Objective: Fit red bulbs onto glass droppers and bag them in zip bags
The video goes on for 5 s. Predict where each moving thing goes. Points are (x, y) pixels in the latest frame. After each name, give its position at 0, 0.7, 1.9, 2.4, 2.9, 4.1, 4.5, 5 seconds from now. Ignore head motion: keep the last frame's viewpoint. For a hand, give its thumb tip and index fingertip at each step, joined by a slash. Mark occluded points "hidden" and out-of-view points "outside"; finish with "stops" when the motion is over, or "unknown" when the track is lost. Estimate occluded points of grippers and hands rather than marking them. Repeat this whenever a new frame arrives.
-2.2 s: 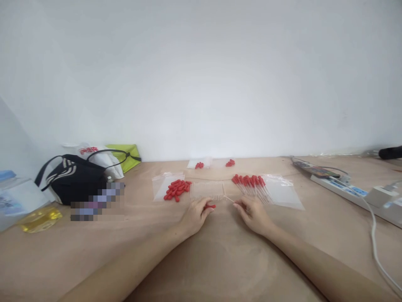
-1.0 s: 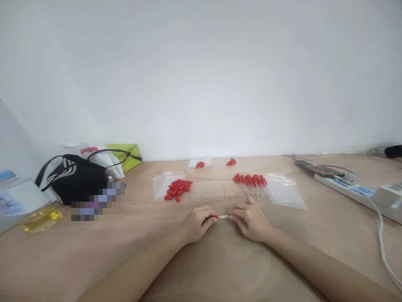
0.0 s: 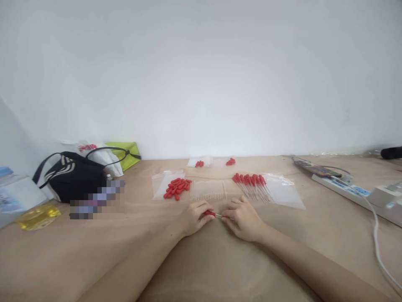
red rubber bulb: (210, 213) (244, 177) hidden hidden hidden hidden hidden hidden
red rubber bulb: hidden hidden (202, 212) (212, 210) (212, 208) (213, 220) (225, 193) (261, 181)
glass dropper tube: hidden hidden (229, 189) (228, 209) (224, 211) (224, 219) (234, 200) hidden
left hand: (213, 216)/(215, 212) (207, 213)/(209, 210) (207, 213)/(210, 214) (214, 212)/(216, 212) (213, 210)/(217, 212) (216, 221)/(218, 224) (210, 213)/(213, 206) (210, 215)/(213, 214)
right hand: (225, 217)/(226, 223) (245, 181)/(246, 184) (230, 190)/(227, 190) (236, 213)/(229, 212) (232, 215)/(224, 212) (228, 218)/(225, 225) (238, 202)/(237, 207) (260, 184)/(258, 183)

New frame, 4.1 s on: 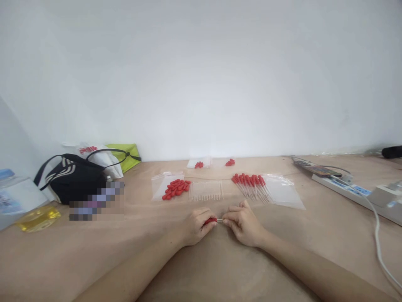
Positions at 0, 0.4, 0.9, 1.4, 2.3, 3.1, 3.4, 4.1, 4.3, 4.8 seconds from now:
red rubber bulb: (211, 221) (224, 194) (260, 181) (262, 184) hidden hidden hidden hidden hidden hidden
glass dropper tube: (222, 220) (233, 201) hidden hidden hidden hidden hidden hidden hidden hidden
red rubber bulb: hidden hidden hidden hidden (170, 195) (204, 207) (206, 212) (209, 208) (209, 208) (211, 220)
glass dropper tube: hidden hidden hidden hidden hidden (235, 193) (233, 203) (222, 206) (220, 210) (220, 219)
left hand: (215, 222)/(217, 224) (208, 214)/(211, 207) (208, 215)/(211, 215) (208, 216)/(212, 215) (173, 195)/(172, 193) (197, 208)/(201, 207) (208, 215)/(210, 214) (211, 211)/(211, 213) (211, 212)/(214, 214) (214, 221)/(218, 227)
right hand: (226, 218)/(223, 226) (237, 203)/(235, 207) (259, 185)/(257, 184) (260, 185)/(257, 185) (223, 188)/(225, 185) (242, 200)/(233, 194) (242, 208)/(234, 207) (229, 211)/(222, 212) (228, 215)/(221, 215) (229, 218)/(219, 218)

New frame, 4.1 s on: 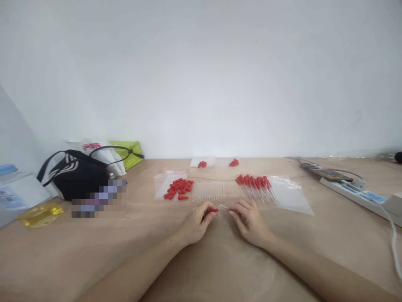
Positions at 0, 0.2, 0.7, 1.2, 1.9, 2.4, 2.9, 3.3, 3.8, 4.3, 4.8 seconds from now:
red rubber bulb: (214, 210) (214, 210) (215, 223) (215, 226) (222, 201) (236, 182) (232, 182) (228, 183) (224, 183) stops
glass dropper tube: (227, 208) (225, 213) (225, 222) (226, 226) (232, 210) hidden hidden hidden (232, 194) stops
red rubber bulb: (183, 198) (183, 198) (183, 198) (183, 198) (183, 196) (183, 195) (199, 202) (191, 195) (215, 216) (215, 216) (213, 223)
glass dropper tube: hidden hidden hidden hidden hidden hidden hidden (225, 186) (231, 208) (227, 216) (227, 223)
left hand: (215, 212)/(215, 215) (215, 213)/(218, 216) (218, 223)/(222, 229) (220, 229)/(221, 232) (204, 207)/(205, 197) (183, 198)/(185, 193) (182, 196)/(184, 198) (192, 197)/(196, 194) (218, 219)/(219, 216) (219, 220)/(219, 223) (219, 226)/(221, 228)
right hand: (233, 214)/(227, 214) (233, 217)/(225, 217) (233, 221)/(223, 220) (232, 226)/(227, 232) (239, 213)/(233, 213) (239, 187)/(240, 189) (225, 189)/(227, 188) (229, 191)/(228, 187) (240, 213)/(233, 214) (235, 219)/(226, 217) (235, 223)/(228, 225)

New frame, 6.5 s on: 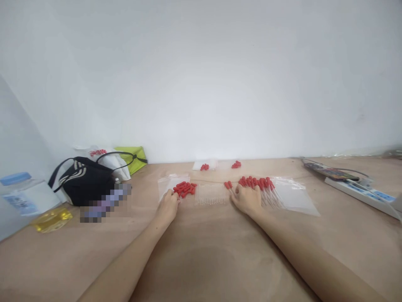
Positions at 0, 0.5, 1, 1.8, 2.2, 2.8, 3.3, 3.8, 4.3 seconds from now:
red rubber bulb: (226, 185) (234, 182) hidden hidden hidden hidden hidden hidden hidden
red rubber bulb: hidden (201, 205) (203, 208) (215, 214) (215, 217) (215, 225) (216, 227) (237, 181) (236, 180)
glass dropper tube: hidden hidden hidden (230, 214) (228, 219) (228, 225) (228, 227) (243, 190) hidden
left hand: (179, 200)/(179, 201) (202, 208)/(203, 208) (204, 210)/(206, 212) (218, 217)/(221, 219) (218, 221)/(221, 222) (221, 229)/(222, 231) (222, 229)/(223, 231) (189, 198)/(188, 193) (183, 194)/(182, 194)
right hand: (233, 193)/(238, 193) (236, 190)/(237, 190) (224, 190)/(225, 193) (237, 218)/(236, 221) (236, 222)/(235, 225) (236, 225)/(233, 230) (232, 225)/(233, 236) (241, 190)/(242, 196) (233, 187)/(234, 190)

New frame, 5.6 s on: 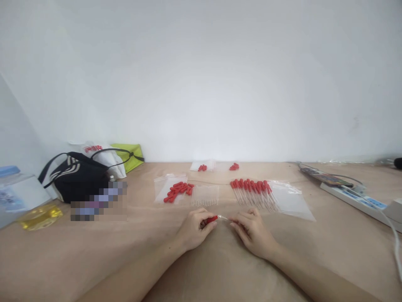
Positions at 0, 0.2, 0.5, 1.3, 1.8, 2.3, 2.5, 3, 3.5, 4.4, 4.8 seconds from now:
red rubber bulb: (212, 219) (212, 219) (213, 221) (212, 231) (213, 225) (242, 180) (241, 181) hidden hidden hidden hidden
glass dropper tube: (226, 219) (226, 220) (224, 222) (224, 230) (223, 227) hidden hidden hidden hidden hidden hidden
red rubber bulb: hidden hidden hidden hidden hidden (173, 197) (173, 198) (175, 197) (170, 196) (213, 220) (213, 216)
glass dropper tube: hidden hidden hidden hidden hidden hidden hidden hidden (221, 185) (232, 213) (226, 217)
left hand: (216, 223)/(219, 223) (216, 222)/(219, 224) (216, 224)/(219, 228) (218, 234)/(219, 236) (218, 228)/(218, 228) (178, 197)/(176, 193) (178, 199)/(177, 195) (179, 198)/(178, 192) (178, 195)/(176, 193) (214, 221)/(218, 223) (213, 218)/(215, 219)
right hand: (234, 224)/(228, 225) (234, 225)/(228, 227) (234, 226)/(226, 225) (233, 229)/(228, 236) (228, 230)/(226, 236) (244, 185)/(245, 186) (241, 186)/(243, 188) (219, 193)/(221, 196) (223, 190)/(223, 195) (239, 217)/(235, 219) (234, 221)/(228, 222)

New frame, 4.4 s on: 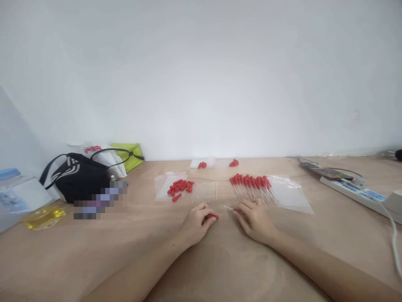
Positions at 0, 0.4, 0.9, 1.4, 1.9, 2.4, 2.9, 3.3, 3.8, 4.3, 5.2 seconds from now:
red rubber bulb: (213, 216) (212, 213) (212, 218) (214, 223) (215, 220) (234, 181) (247, 179) hidden hidden hidden hidden
glass dropper tube: (231, 209) (226, 213) (224, 218) (225, 223) (224, 221) (241, 192) hidden hidden hidden hidden hidden
red rubber bulb: (177, 197) (177, 197) (177, 197) (177, 197) (177, 197) (177, 196) (177, 196) (179, 192) (183, 193) (208, 207) (212, 211)
glass dropper tube: hidden hidden hidden hidden hidden hidden hidden hidden hidden (231, 200) (225, 212)
left hand: (214, 217)/(218, 219) (213, 214)/(215, 216) (216, 220)/(217, 222) (218, 225)/(220, 228) (216, 222)/(218, 224) (191, 200)/(190, 195) (179, 197)/(178, 196) (178, 195)/(181, 194) (183, 195)/(186, 194) (209, 209)/(211, 210) (215, 214)/(217, 215)
right hand: (238, 212)/(234, 214) (233, 217)/(228, 218) (232, 220)/(225, 221) (232, 222)/(228, 227) (227, 222)/(224, 227) (243, 195)/(241, 196) (246, 183)/(249, 183) (229, 190)/(229, 193) (218, 187)/(220, 191) (239, 204)/(235, 203) (235, 218)/(228, 218)

